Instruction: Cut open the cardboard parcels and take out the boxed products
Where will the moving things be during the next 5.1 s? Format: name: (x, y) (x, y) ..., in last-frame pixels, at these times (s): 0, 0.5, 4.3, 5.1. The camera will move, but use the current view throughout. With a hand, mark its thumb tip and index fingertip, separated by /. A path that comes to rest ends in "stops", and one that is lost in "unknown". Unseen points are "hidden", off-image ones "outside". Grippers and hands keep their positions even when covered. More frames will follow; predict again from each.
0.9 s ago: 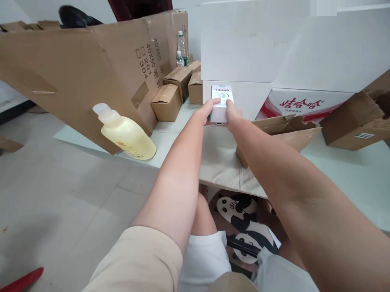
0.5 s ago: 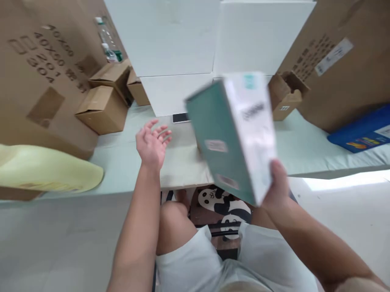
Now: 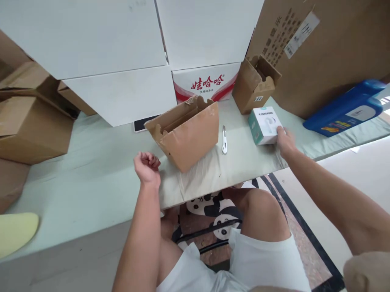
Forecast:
white and teal product box: (264, 125) (259, 115) hidden hidden
open empty cardboard box: (186, 132) (186, 132) (254, 86) (242, 91)
left hand: (138, 148)/(148, 162) (145, 144)/(148, 148) (161, 152)/(150, 160) (128, 163)/(120, 175)
right hand: (277, 125)/(276, 126) (254, 128)/(265, 117) (278, 78)/(269, 84) (131, 125)/(132, 126)

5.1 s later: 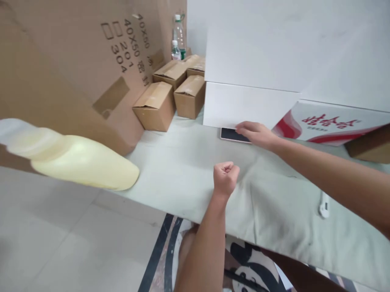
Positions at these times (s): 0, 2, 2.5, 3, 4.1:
taped cardboard parcel: (155, 106) (257, 177) (264, 183) (274, 186) (266, 184)
white utility knife: (324, 205) hidden (368, 195) outside outside
left hand: (237, 169)/(225, 176) (281, 176)/(271, 153) (294, 193)/(276, 167) (301, 197)/(281, 172) (295, 191)/(281, 172)

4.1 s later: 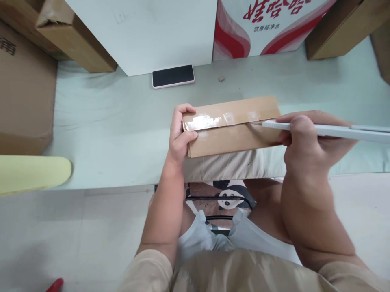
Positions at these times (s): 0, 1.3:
white utility knife: (323, 130) (285, 119)
left hand: (197, 133)/(194, 114) (192, 128)/(177, 112)
right hand: (292, 120)/(275, 123) (277, 123)/(278, 114)

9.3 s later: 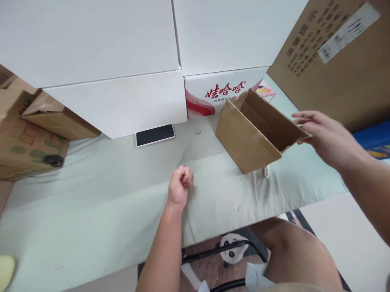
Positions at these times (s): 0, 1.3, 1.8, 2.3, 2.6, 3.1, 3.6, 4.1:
taped cardboard parcel: (259, 131) (291, 104) (273, 86) (261, 98) stops
small taped cardboard parcel: (61, 118) (61, 118) (61, 118) (61, 118) (61, 118) (60, 122) (59, 155) (174, 184)
left hand: (186, 165)/(181, 184) (179, 169)/(176, 186) (180, 163)/(178, 181) (148, 176)/(155, 192) (101, 200)/(116, 215) (65, 216)/(84, 232) (53, 224)/(70, 239) (73, 208)/(87, 208)
right hand: (295, 126)/(290, 119) (323, 99)/(311, 108) (293, 78)/(279, 82) (211, 113)/(209, 113) (87, 155)/(82, 149) (52, 139)/(60, 117) (76, 176)/(70, 148) (210, 204)/(196, 177)

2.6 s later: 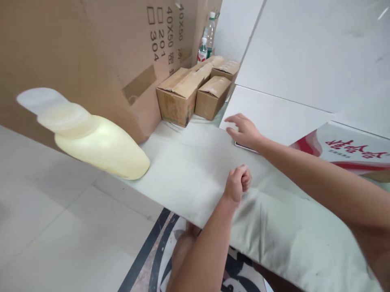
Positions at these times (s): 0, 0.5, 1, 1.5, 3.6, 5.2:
small taped cardboard parcel: (213, 97) (209, 98) (210, 118) (271, 189) (376, 247) (344, 235)
white utility knife: (377, 250) (377, 250) (377, 250) (377, 250) outside hidden
left hand: (248, 165)/(240, 180) (226, 159)/(220, 176) (209, 157)/(212, 174) (226, 157)/(229, 163) (339, 237)/(327, 208) (326, 214)/(290, 195)
right hand: (228, 128)/(223, 122) (202, 105)/(211, 95) (213, 136)/(216, 117) (326, 235)/(310, 200) outside/(384, 252) (388, 249)/(382, 242)

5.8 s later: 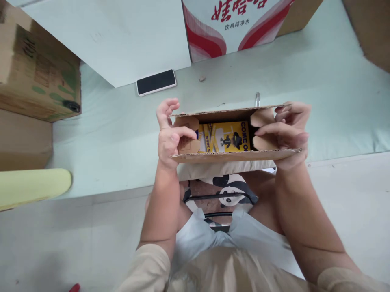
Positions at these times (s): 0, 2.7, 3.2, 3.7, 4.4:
small taped cardboard parcel: (235, 135) (215, 113) (250, 82) (214, 70) (214, 70)
yellow COME ON product box: (223, 138) hidden hidden (233, 162) (149, 127)
left hand: (170, 143)/(188, 140) (187, 133)/(201, 128) (217, 138)/(208, 106) (166, 140)/(193, 133) (138, 149)/(157, 131)

